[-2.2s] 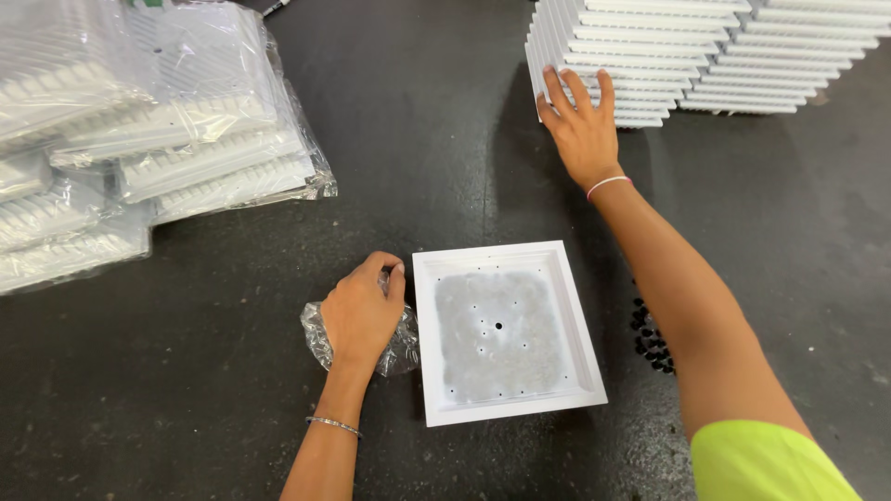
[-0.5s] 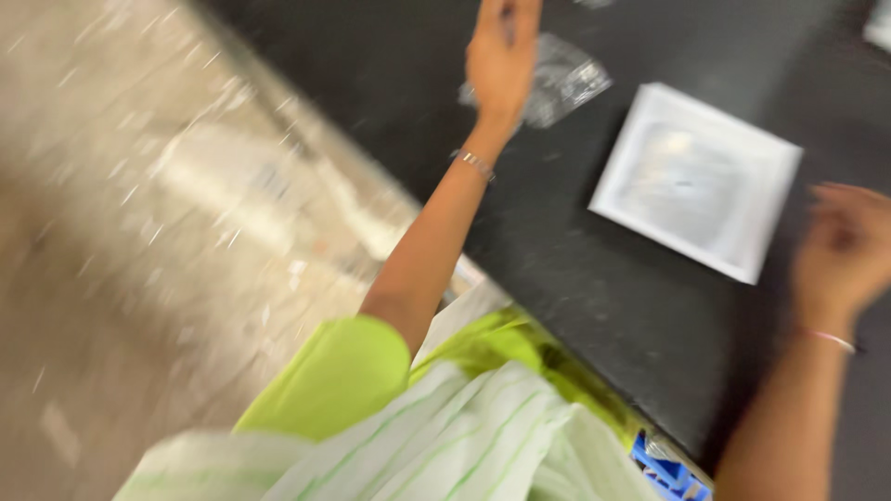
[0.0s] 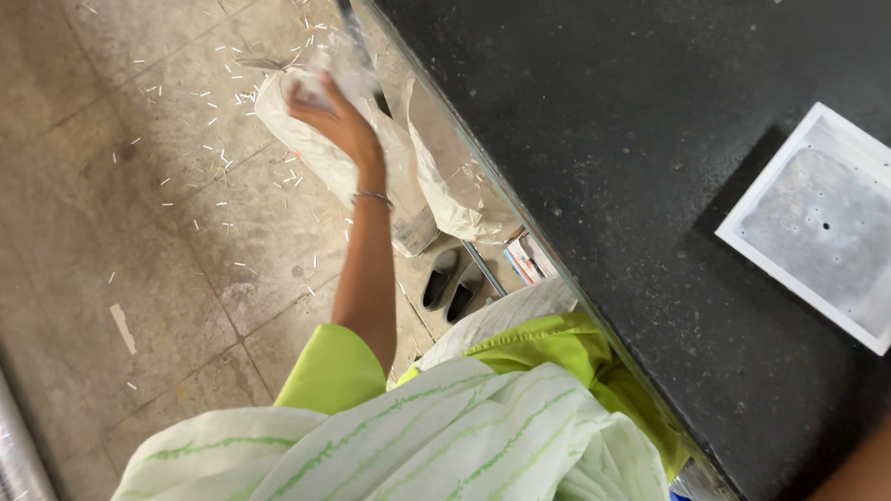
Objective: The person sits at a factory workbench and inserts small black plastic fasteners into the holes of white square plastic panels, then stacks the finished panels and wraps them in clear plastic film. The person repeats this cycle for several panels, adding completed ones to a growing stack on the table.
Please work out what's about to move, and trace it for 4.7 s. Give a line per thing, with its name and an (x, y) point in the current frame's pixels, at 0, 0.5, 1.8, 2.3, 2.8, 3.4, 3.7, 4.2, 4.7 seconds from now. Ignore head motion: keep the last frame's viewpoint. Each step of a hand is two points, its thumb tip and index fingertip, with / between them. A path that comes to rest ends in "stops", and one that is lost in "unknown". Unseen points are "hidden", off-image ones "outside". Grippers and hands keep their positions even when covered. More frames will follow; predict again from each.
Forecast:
white square plastic panel: (827, 225) (827, 225) (827, 225) (827, 225) (827, 225) (821, 249) (831, 255) (876, 245) (777, 260)
left hand: (318, 61)/(292, 64) (484, 199)/(474, 166) (734, 125)/(789, 136) (719, 161)/(769, 150) (714, 178)/(756, 179) (723, 181)/(756, 180) (731, 180)/(761, 181) (747, 176)/(763, 167) (733, 197)/(716, 181)

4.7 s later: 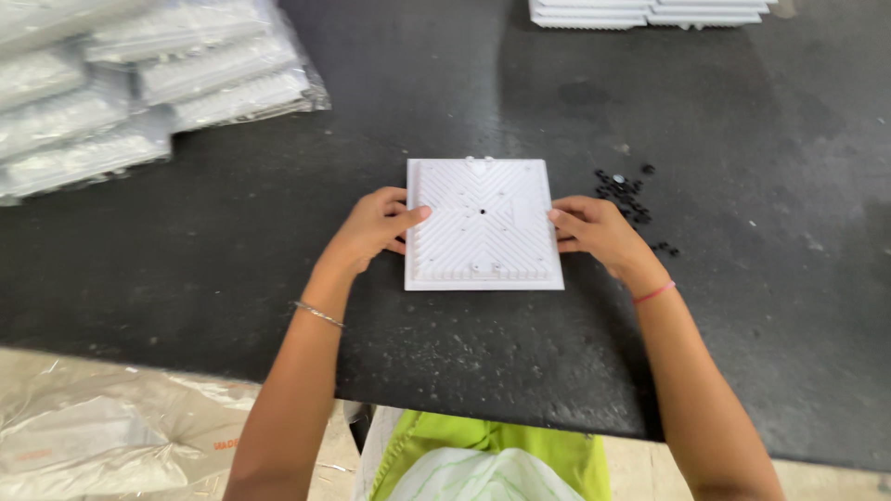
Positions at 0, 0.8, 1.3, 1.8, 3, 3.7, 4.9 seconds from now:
white square plastic panel: (483, 223) (481, 240) (478, 241) (479, 239) (479, 240) (478, 239) (472, 234)
pile of small black fasteners: (626, 200) (613, 215) (658, 251) (597, 201) (673, 240) (653, 230) (653, 230)
small black fastener: hidden hidden hidden hidden hidden (589, 196) (487, 222)
right hand: (552, 213)/(543, 214) (619, 174)/(650, 151) (571, 198)/(578, 175) (576, 194)/(613, 158) (590, 190)/(595, 181) (594, 201)/(592, 190) (496, 225)/(486, 212)

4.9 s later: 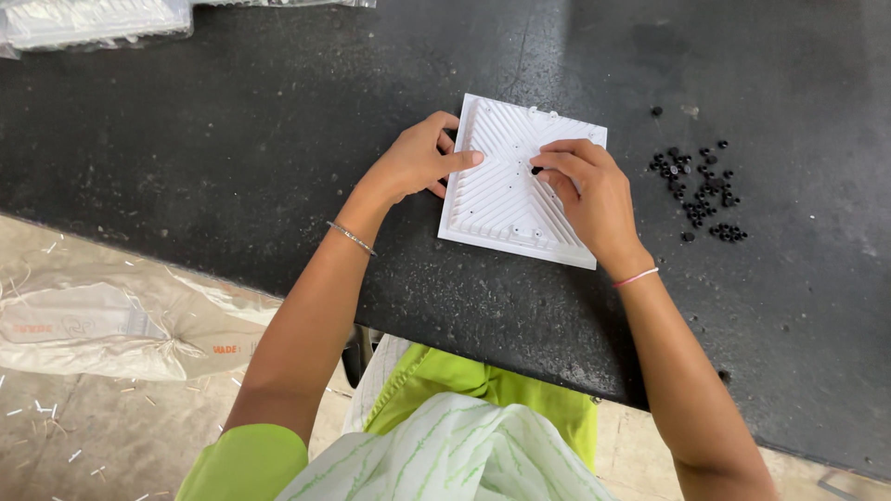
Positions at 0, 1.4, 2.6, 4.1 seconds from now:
white square plastic panel: (525, 180) (521, 180) (518, 184) (525, 160)
left hand: (481, 160)/(463, 134) (475, 159)/(458, 134) (480, 170)/(460, 143) (461, 102)/(473, 93)
right hand: (545, 175)/(538, 158) (554, 176)/(543, 158) (560, 201)/(532, 178) (610, 184)/(595, 146)

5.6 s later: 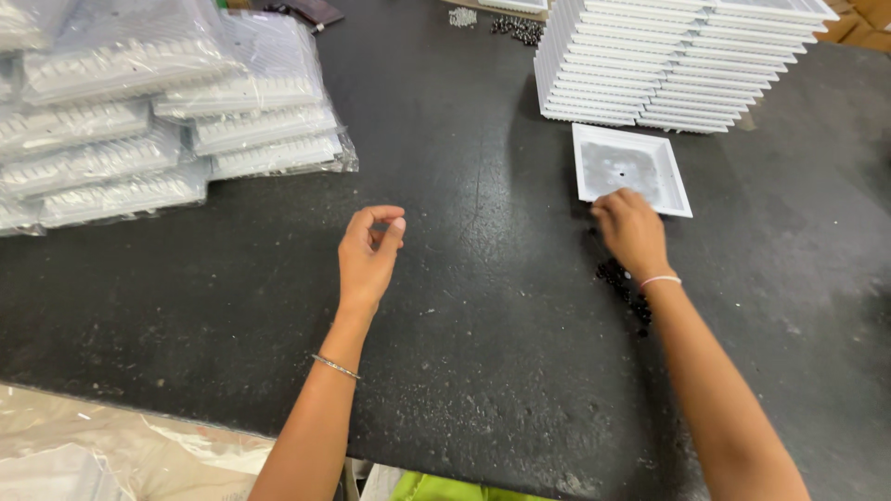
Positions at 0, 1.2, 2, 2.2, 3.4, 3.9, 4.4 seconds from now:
plastic-wrapped pack of white panels: hidden hidden outside outside (318, 161) (468, 279) (506, 285)
left hand: (402, 222)/(400, 215) (415, 219)/(416, 212) outside outside (227, 180)/(238, 152) (446, 274)/(437, 217) (503, 274)/(500, 240)
right hand: (597, 214)/(598, 208) (623, 265)/(631, 269) (528, 295)/(526, 280) (528, 296)/(526, 280) (525, 292)/(522, 280) (531, 274)/(544, 228) (518, 303)/(554, 229)

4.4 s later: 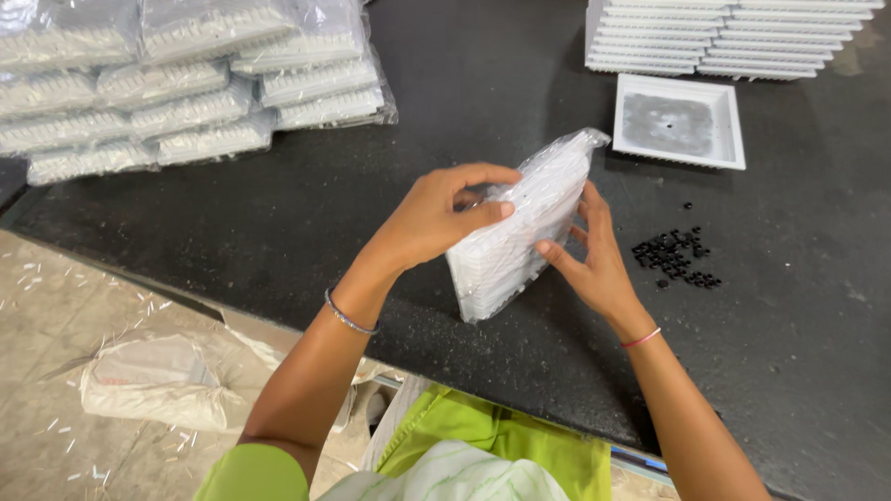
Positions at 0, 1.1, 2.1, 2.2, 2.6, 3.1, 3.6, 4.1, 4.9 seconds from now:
plastic-wrapped pack of white panels: (522, 227) (560, 235) (549, 232) (535, 233) (458, 204) (468, 205) (489, 200) (525, 223) (448, 235)
left hand: (509, 207)/(515, 181) (491, 285)/(502, 268) (498, 294)/(501, 248) (497, 298)/(488, 241) (455, 214)/(448, 171) (466, 200)/(464, 159) (481, 194)/(489, 159) (555, 191)/(564, 179) (420, 170)/(412, 158)
right hand: (537, 247)/(581, 178) (511, 299)/(532, 270) (511, 312)/(569, 256) (511, 306)/(563, 247) (490, 209)/(479, 184) (466, 172)/(454, 149) (502, 161)/(496, 145) (574, 202)/(562, 177) (513, 246)/(506, 219)

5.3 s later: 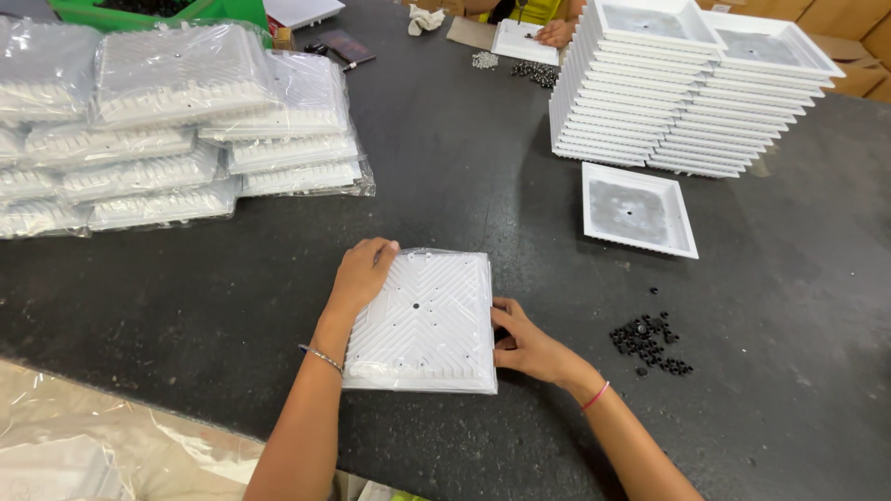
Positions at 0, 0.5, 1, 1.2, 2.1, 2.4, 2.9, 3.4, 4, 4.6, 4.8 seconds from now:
plastic-wrapped pack of white panels: (420, 317) (420, 314) (423, 315) (423, 313) (429, 305) (439, 305) (438, 306) (430, 302) (424, 295) (411, 287) (416, 289)
left hand: (393, 246)/(392, 248) (361, 237)/(355, 248) (377, 240)/(366, 251) (374, 243)/(366, 254) (392, 250)/(365, 232) (398, 252)/(368, 217) (410, 282)/(384, 238) (397, 269)/(370, 236) (392, 270)/(368, 233) (377, 262)/(350, 230) (376, 259)/(353, 232)
right hand: (484, 356)/(472, 311) (478, 343)/(470, 327) (487, 359)/(480, 335) (486, 351)/(480, 335) (543, 351)/(544, 348) (527, 329)/(532, 304) (570, 288)/(575, 298) (520, 311)/(521, 297) (575, 286)/(588, 283) (492, 379)/(494, 377) (505, 387)/(500, 392)

